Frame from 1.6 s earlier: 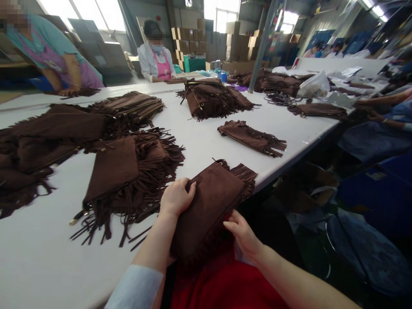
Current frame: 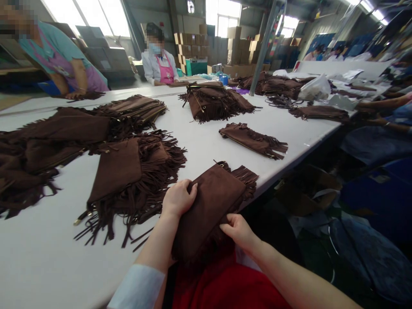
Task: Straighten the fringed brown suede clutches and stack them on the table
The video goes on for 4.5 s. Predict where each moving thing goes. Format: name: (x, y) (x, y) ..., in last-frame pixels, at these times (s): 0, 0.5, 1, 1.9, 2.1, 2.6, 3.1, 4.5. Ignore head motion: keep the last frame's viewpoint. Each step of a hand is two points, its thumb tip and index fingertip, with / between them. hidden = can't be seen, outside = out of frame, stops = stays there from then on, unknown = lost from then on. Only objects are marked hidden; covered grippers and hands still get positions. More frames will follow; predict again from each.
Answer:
right hand: (219, 227)/(222, 231) (231, 270)/(223, 267) (219, 238)/(215, 240) (223, 241)/(217, 231) (219, 235)/(216, 235) (227, 283)/(215, 286) (226, 231)/(223, 225) (235, 243)/(233, 248)

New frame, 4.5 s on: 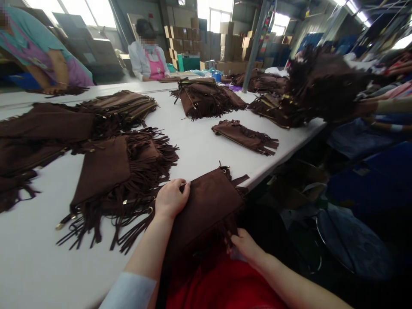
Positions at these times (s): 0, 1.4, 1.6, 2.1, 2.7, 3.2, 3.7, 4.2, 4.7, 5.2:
fringed brown suede clutch: (201, 209) (200, 214) (189, 215) (193, 210) stops
left hand: (188, 183)/(185, 185) (187, 183)/(183, 190) (187, 184)/(177, 188) stops
right hand: (228, 238)/(226, 243) (235, 216)/(231, 214) (222, 230)/(222, 234) (233, 230)/(231, 224) (231, 228)/(230, 231) (234, 224)/(230, 215) (228, 252)/(221, 253) (235, 218)/(231, 217) (241, 229)/(238, 232) (237, 220)/(233, 221)

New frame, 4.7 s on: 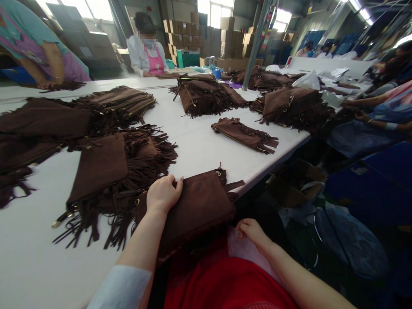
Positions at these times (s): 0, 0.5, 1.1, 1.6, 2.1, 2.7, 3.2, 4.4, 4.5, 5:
fringed brown suede clutch: (192, 208) (192, 209) (189, 206) (190, 207) (184, 214) (179, 217) (189, 204) (194, 208) stops
left hand: (182, 178)/(175, 187) (182, 179)/(175, 188) (191, 206)/(183, 192) unknown
right hand: (240, 228)/(236, 230) (236, 219)/(232, 219) (243, 219)/(240, 212) (230, 210)/(226, 204) (228, 236)/(221, 226) (224, 243)/(226, 249) (217, 245)/(217, 257) (218, 253)/(217, 257) (227, 263)/(222, 267) (214, 233)/(208, 228)

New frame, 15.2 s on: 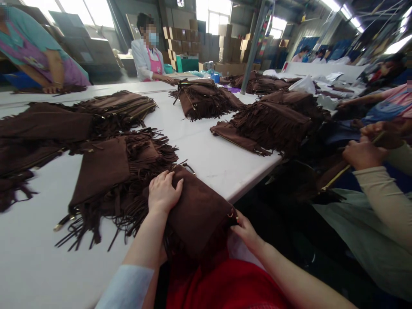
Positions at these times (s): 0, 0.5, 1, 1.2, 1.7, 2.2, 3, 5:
right hand: (229, 227)/(225, 212) (229, 238)/(224, 236) (227, 228)/(226, 231) (231, 231)/(227, 226) (221, 255)/(217, 255) (209, 257)/(204, 259) (221, 250)/(219, 251) unknown

